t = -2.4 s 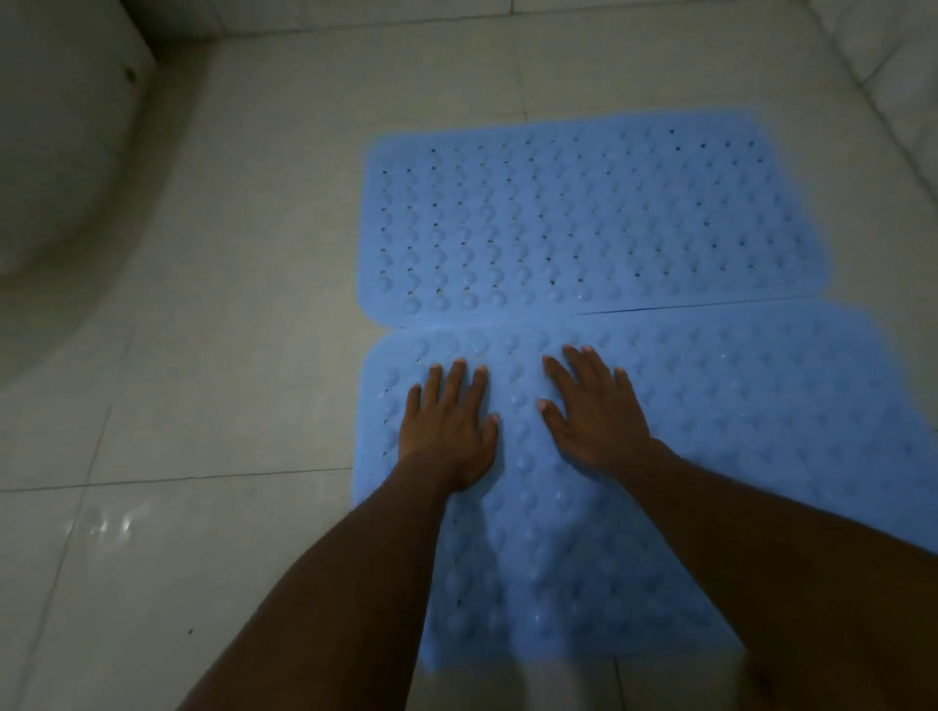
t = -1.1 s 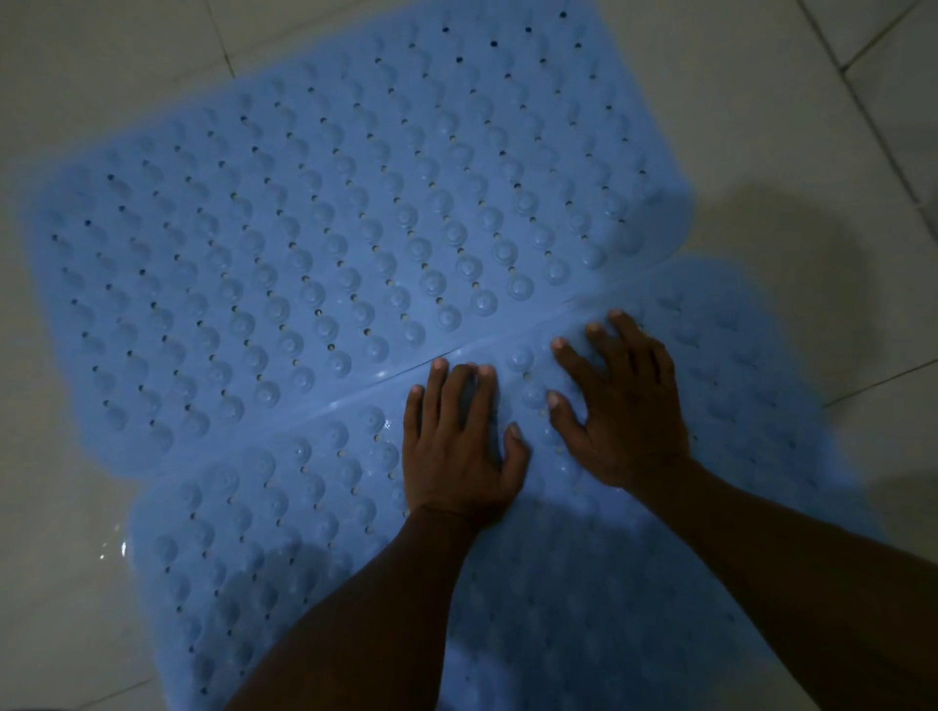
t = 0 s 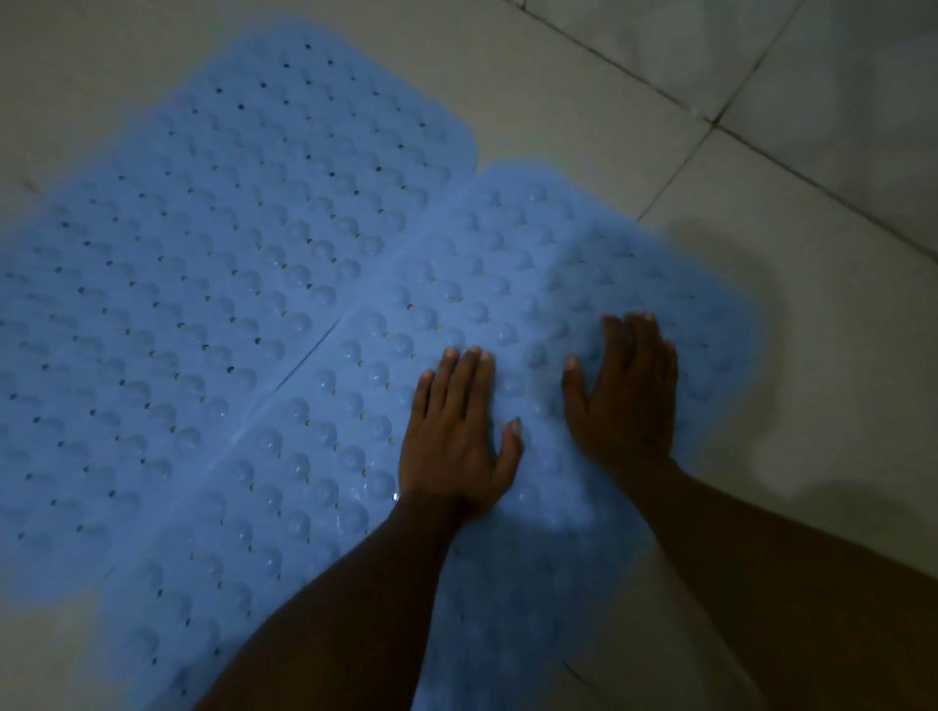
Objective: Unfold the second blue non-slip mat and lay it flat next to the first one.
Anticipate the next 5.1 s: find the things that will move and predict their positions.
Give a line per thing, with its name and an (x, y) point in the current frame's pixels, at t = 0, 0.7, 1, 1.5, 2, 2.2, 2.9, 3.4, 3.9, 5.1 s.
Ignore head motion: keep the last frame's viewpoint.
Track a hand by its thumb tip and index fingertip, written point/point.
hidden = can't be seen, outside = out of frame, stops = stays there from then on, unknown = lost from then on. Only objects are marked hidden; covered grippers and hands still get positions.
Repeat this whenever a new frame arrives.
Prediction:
left hand: (512, 418)/(481, 354) (508, 416)/(474, 354) (510, 417)/(475, 354) (425, 619)/(394, 551) outside/(303, 682) outside/(279, 701) outside/(272, 700) outside/(288, 667) outside/(274, 673) (371, 689)/(285, 653)
right hand: (580, 357)/(619, 318) (586, 362)/(619, 317) (582, 360)/(617, 318) (443, 575)/(446, 505) (404, 612)/(370, 563) (407, 620)/(369, 570) (369, 657)/(370, 580) (387, 641)/(361, 576) (409, 636)/(373, 572) (391, 632)/(374, 567)

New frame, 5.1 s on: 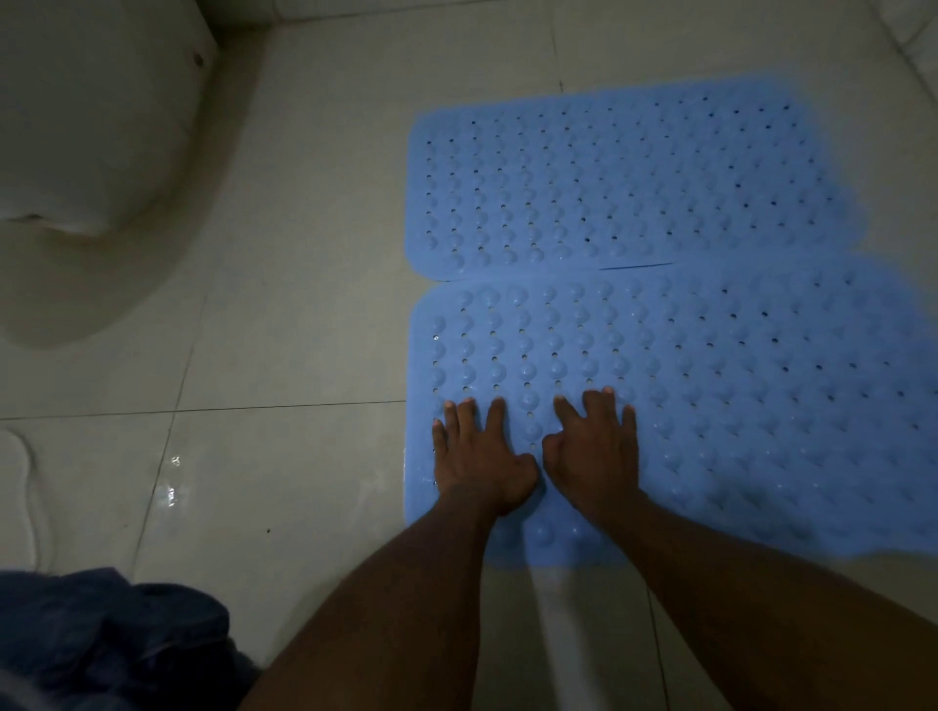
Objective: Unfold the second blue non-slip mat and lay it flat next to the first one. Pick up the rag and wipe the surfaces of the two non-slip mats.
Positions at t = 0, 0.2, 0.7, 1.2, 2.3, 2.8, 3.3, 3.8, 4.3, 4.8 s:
left hand: (528, 451)/(495, 394) (529, 447)/(498, 399) (491, 289)/(473, 254) outside unknown
right hand: (554, 442)/(566, 407) (553, 443)/(567, 415) (574, 227)/(585, 193) outside unknown

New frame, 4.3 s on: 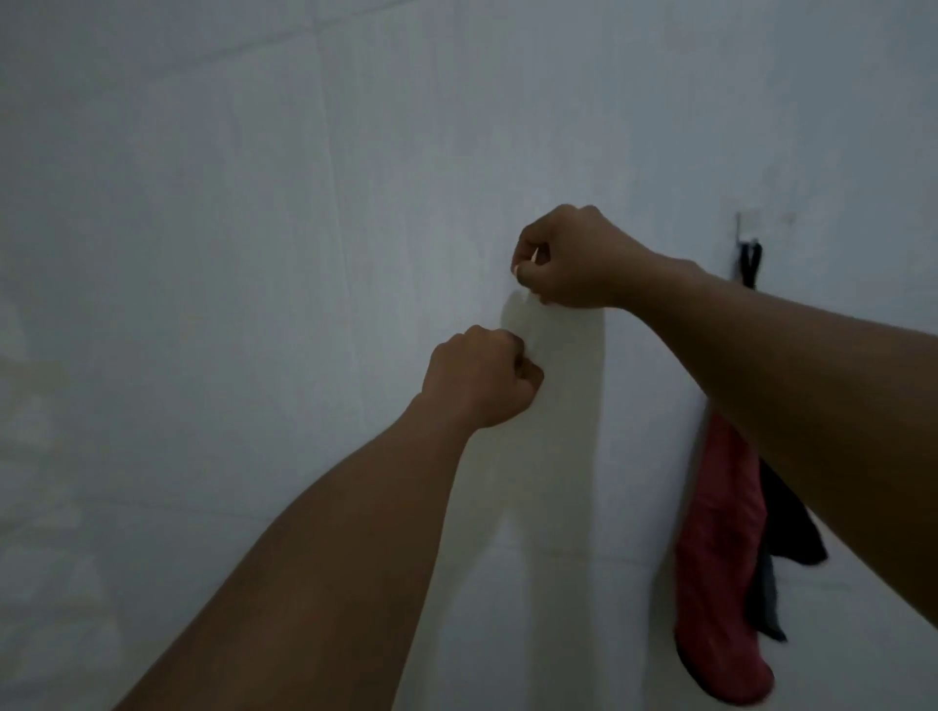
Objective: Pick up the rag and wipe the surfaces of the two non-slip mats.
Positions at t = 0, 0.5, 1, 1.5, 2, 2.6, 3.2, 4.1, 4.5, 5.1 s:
red and dark grey rag: (736, 513) (736, 513) (685, 431) (468, 376) (252, 514) outside hidden hidden hidden hidden
left hand: (526, 362)/(506, 378) (751, 454)/(708, 439) (646, 347)/(637, 361) (444, 343)/(425, 322) (159, 487)/(153, 502) outside unknown
right hand: (521, 264)/(518, 272) (787, 369)/(796, 348) (748, 287)/(720, 296) (508, 201)/(473, 192) (271, 369)/(303, 383) outside unknown

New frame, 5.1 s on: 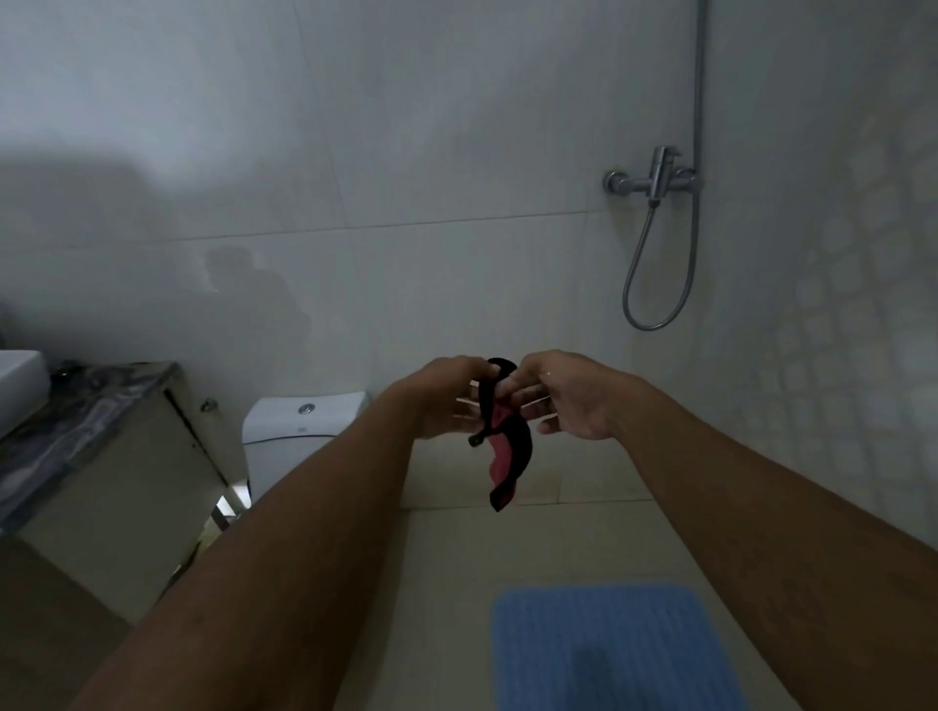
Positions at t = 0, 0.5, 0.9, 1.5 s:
red and dark grey rag: (506, 432) (456, 463) (441, 434) (463, 501)
left hand: (492, 376)/(498, 392) (452, 383)/(464, 396) (413, 413)/(420, 403) (433, 461)/(430, 472)
right hand: (512, 387)/(500, 402) (495, 406)/(489, 407) (459, 362)/(467, 370) (499, 428)/(495, 448)

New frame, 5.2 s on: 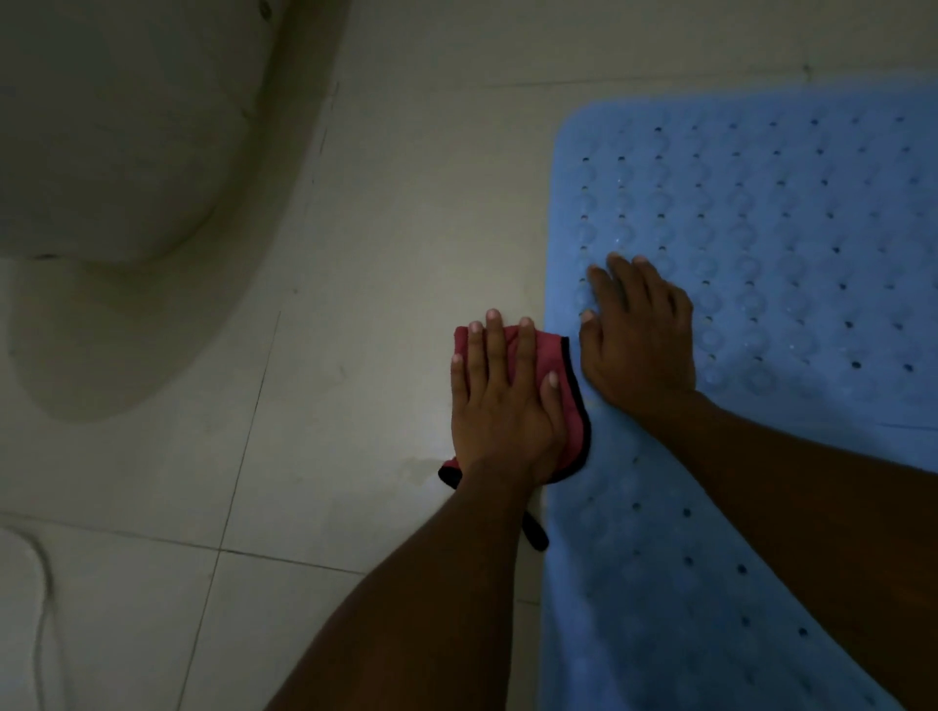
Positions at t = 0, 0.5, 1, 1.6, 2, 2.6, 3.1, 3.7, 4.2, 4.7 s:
red and dark grey rag: (520, 406) (526, 401) (523, 289) (527, 218) (526, 212) (531, 176) (528, 182) (560, 109) (621, 75) (624, 75)
left hand: (543, 371)/(515, 320) (558, 370)/(517, 318) (554, 252)/(530, 209) (558, 186)/(534, 152) (557, 179)/(529, 147) (560, 157)/(542, 120) (563, 166)/(545, 126) (593, 99)/(599, 59) (642, 103)/(652, 72) (601, 189)/(602, 141)
right hand: (596, 313)/(606, 269) (594, 314)/(604, 272) (603, 211)/(618, 169) (623, 173)/(636, 136) (620, 173)/(627, 148) (618, 180)/(630, 155) (619, 184)/(634, 158) (616, 186)/(641, 143) (716, 138)/(717, 116) (630, 75)/(618, 46)

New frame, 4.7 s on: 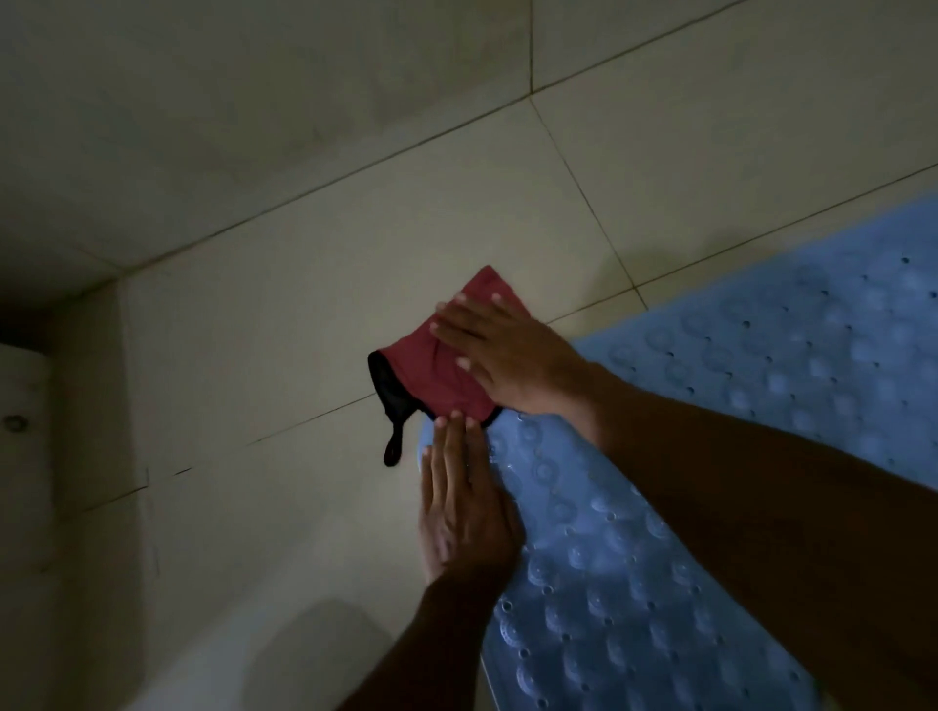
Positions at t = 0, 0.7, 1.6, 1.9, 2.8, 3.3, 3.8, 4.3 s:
red and dark grey rag: (457, 352) (678, 250) outside outside outside outside outside outside
left hand: (490, 494)/(466, 429) (653, 383)/(637, 322) (904, 350)/(899, 266) (909, 348)/(904, 264) outside outside outside outside
right hand: (463, 356)/(437, 320) (694, 257)/(668, 217) outside outside outside outside outside outside

